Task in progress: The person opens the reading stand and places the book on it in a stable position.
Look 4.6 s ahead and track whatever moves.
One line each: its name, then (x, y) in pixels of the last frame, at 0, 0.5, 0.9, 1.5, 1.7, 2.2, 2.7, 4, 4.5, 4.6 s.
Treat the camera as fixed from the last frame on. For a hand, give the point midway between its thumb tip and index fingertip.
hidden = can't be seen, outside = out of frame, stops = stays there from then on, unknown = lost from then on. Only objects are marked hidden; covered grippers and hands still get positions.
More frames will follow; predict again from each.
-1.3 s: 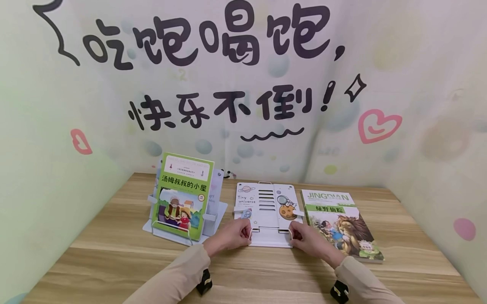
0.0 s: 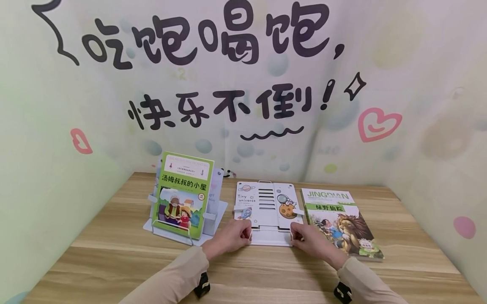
left hand: (249, 239) (247, 240) (249, 228) (239, 193) (239, 195) (239, 198) (239, 197) (238, 191) stops
right hand: (291, 240) (292, 240) (296, 229) (299, 203) (298, 204) (297, 205) (298, 203) (302, 198) stops

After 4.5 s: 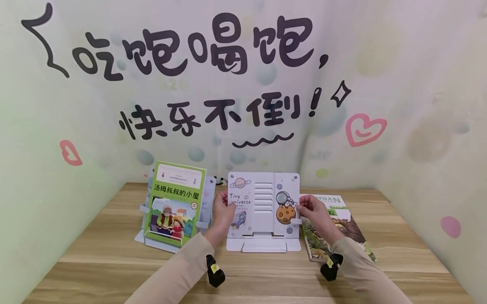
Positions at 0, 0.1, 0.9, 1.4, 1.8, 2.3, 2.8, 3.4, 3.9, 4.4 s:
white space-themed reading stand: (263, 210) (264, 211) (264, 212) (261, 215) (257, 219) (255, 229) (252, 236) stops
left hand: (232, 198) (231, 198) (257, 178) (280, 182) (279, 186) (275, 201) (271, 212) (270, 217) (270, 215) (266, 212)
right hand: (297, 204) (297, 204) (299, 207) (299, 215) (304, 212) (299, 211) (293, 215) (296, 218) (294, 212) (297, 215)

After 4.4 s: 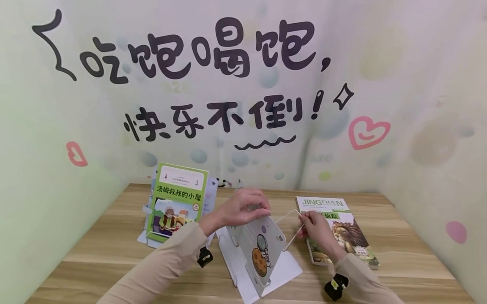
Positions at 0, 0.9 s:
right hand: (299, 218) (280, 245)

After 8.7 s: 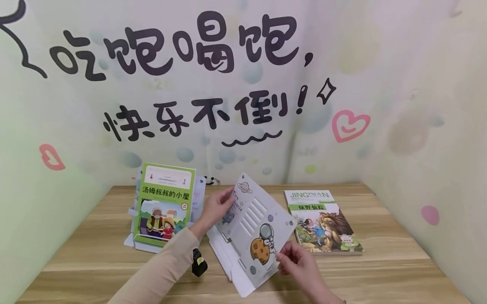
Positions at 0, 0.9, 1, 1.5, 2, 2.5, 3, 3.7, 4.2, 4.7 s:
white space-themed reading stand: (248, 231) (251, 208) (251, 208) (251, 205) (250, 206) (250, 207) (248, 213) stops
left hand: (234, 192) (219, 197) (218, 197) (218, 196) (218, 196) (221, 196) (282, 232) (301, 232) (308, 234) (299, 234)
right hand: (276, 255) (286, 200) (285, 199) (284, 197) (285, 197) (287, 199) (340, 217) (346, 230) (349, 232) (348, 221)

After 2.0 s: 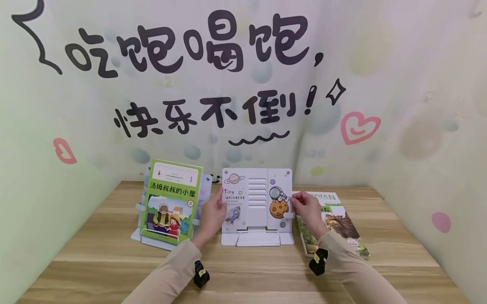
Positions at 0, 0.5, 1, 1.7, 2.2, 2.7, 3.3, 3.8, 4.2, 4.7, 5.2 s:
book with lion cover: (329, 223) (329, 223) (329, 223) (329, 223) (333, 222) (331, 219) (280, 179) (262, 171) (263, 172) (261, 185) (261, 194)
left hand: (223, 194) (227, 194) (287, 233) (307, 234) (313, 236) (304, 236) (250, 193) (233, 181) (233, 181) (233, 193) (233, 202)
right hand: (291, 198) (293, 200) (347, 220) (352, 233) (356, 235) (355, 224) (309, 184) (287, 176) (287, 179) (287, 190) (286, 198)

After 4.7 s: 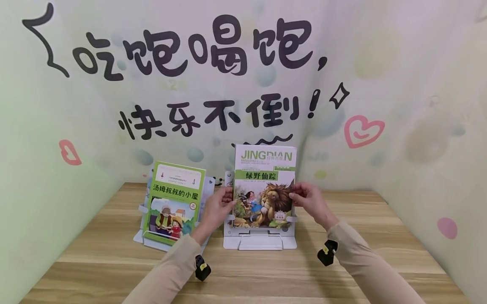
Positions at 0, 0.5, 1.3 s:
book with lion cover: (264, 187) (263, 197) (262, 201)
right hand: (290, 193) (289, 202) (288, 204)

